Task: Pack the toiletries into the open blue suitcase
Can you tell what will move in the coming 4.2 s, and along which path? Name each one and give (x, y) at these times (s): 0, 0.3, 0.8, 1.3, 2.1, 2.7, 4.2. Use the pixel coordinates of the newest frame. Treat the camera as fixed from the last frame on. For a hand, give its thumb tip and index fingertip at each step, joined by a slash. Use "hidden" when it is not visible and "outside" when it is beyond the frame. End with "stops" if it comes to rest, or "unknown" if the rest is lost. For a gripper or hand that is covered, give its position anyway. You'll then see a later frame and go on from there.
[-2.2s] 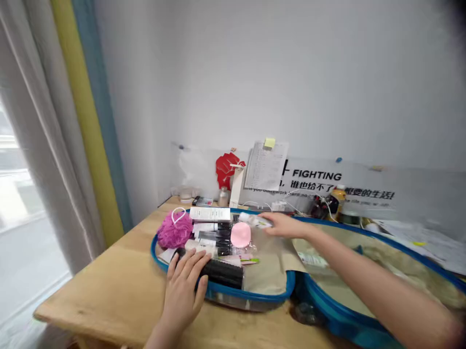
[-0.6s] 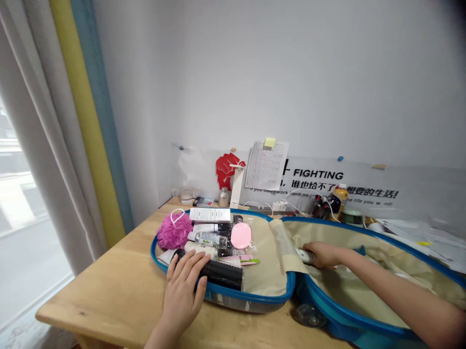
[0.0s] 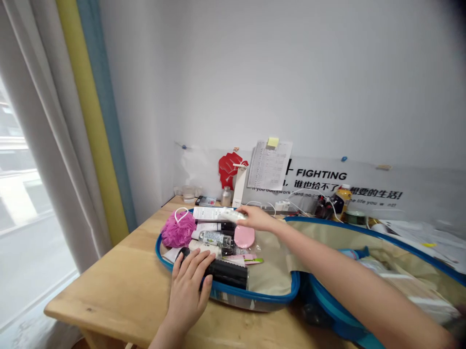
small white and green tube: (232, 214) (210, 225) (214, 227) stops
right hand: (234, 219)/(234, 213) (209, 228)/(210, 221) (243, 212)/(240, 210) (315, 256)/(315, 254) unknown

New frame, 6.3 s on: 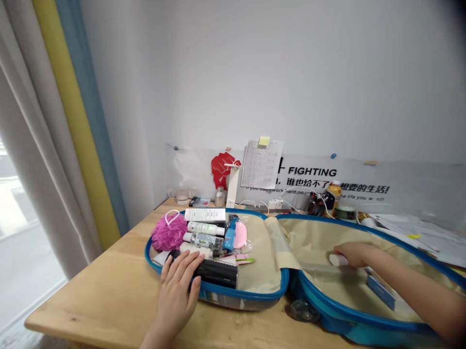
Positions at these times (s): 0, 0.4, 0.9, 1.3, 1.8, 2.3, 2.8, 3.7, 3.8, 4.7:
large silvery white tube: hidden (318, 226) (262, 242) (213, 256) stops
pack of cotton swabs: (394, 281) (394, 281) (394, 281) (394, 281) (394, 281) (364, 255) (245, 236) (250, 241) stops
blue and white box: (386, 292) (386, 292) (386, 292) (386, 292) (386, 292) (386, 292) (386, 292) (400, 296) (400, 296) (238, 233)

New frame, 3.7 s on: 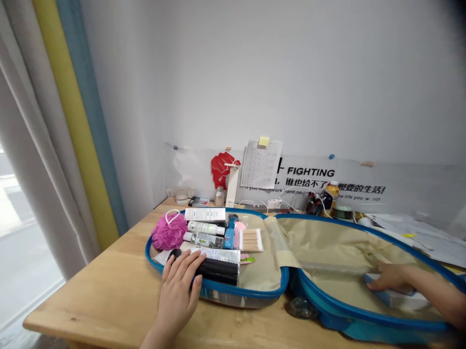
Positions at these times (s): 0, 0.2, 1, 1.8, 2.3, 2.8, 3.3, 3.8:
open blue suitcase: (289, 268) (289, 268) (289, 268) (289, 268) (281, 268) (254, 260) (219, 256) (214, 255)
blue and white box: (397, 293) (397, 293) (240, 232) (237, 237) stops
left hand: (196, 273)/(205, 255) (196, 273)/(204, 255) (196, 274)/(204, 255) (206, 278)/(214, 258) (213, 286)/(221, 282) (181, 280)/(191, 277) (138, 273)/(148, 267) (151, 242)/(156, 239)
right hand: (358, 252)/(368, 253) (374, 272)/(370, 270) (246, 254)/(229, 221) (315, 256)/(305, 241) (355, 322)/(345, 313) (312, 318)/(305, 303) (255, 317)/(251, 295) (342, 297)/(328, 274)

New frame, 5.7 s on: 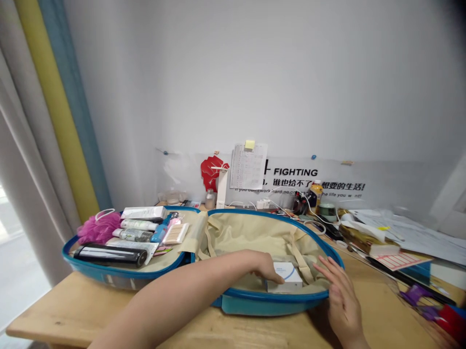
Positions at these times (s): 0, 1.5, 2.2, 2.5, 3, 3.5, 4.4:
long white box: (143, 213) (145, 211) (198, 191) (272, 240) (263, 260) (255, 267) (243, 265)
right hand: (331, 286)/(313, 266) (322, 293)/(311, 270) stops

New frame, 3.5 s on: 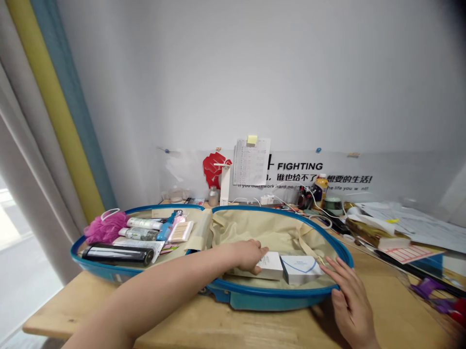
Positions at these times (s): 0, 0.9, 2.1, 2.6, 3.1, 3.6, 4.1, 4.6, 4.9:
pack of cotton swabs: (180, 232) (180, 232) (180, 232) (180, 232) (182, 231) (201, 205) (303, 258) (303, 267) (303, 267)
long white box: (264, 265) (254, 265) stops
black cylindrical bottle: (118, 255) (122, 256) (265, 280) (262, 280) stops
left hand: (259, 273)/(267, 252) (111, 261)/(134, 247) (258, 291)/(262, 267) (257, 278)/(258, 262) (172, 246)/(186, 221) (203, 222)/(200, 202) (304, 277)/(290, 245) (307, 249)/(297, 238) (223, 210)/(229, 209)

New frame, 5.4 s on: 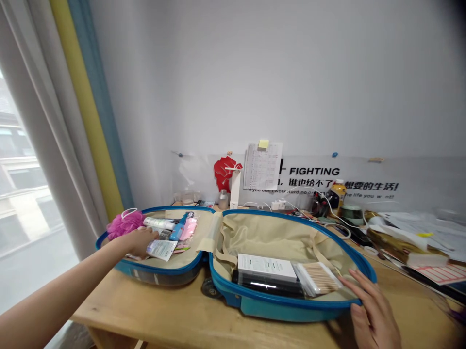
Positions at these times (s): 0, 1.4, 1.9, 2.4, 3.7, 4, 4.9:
small blue bottle: (178, 228) (178, 228) (178, 228) (177, 230) (282, 236) (285, 240) (289, 240)
large silvery white tube: (159, 248) hidden (291, 252) stops

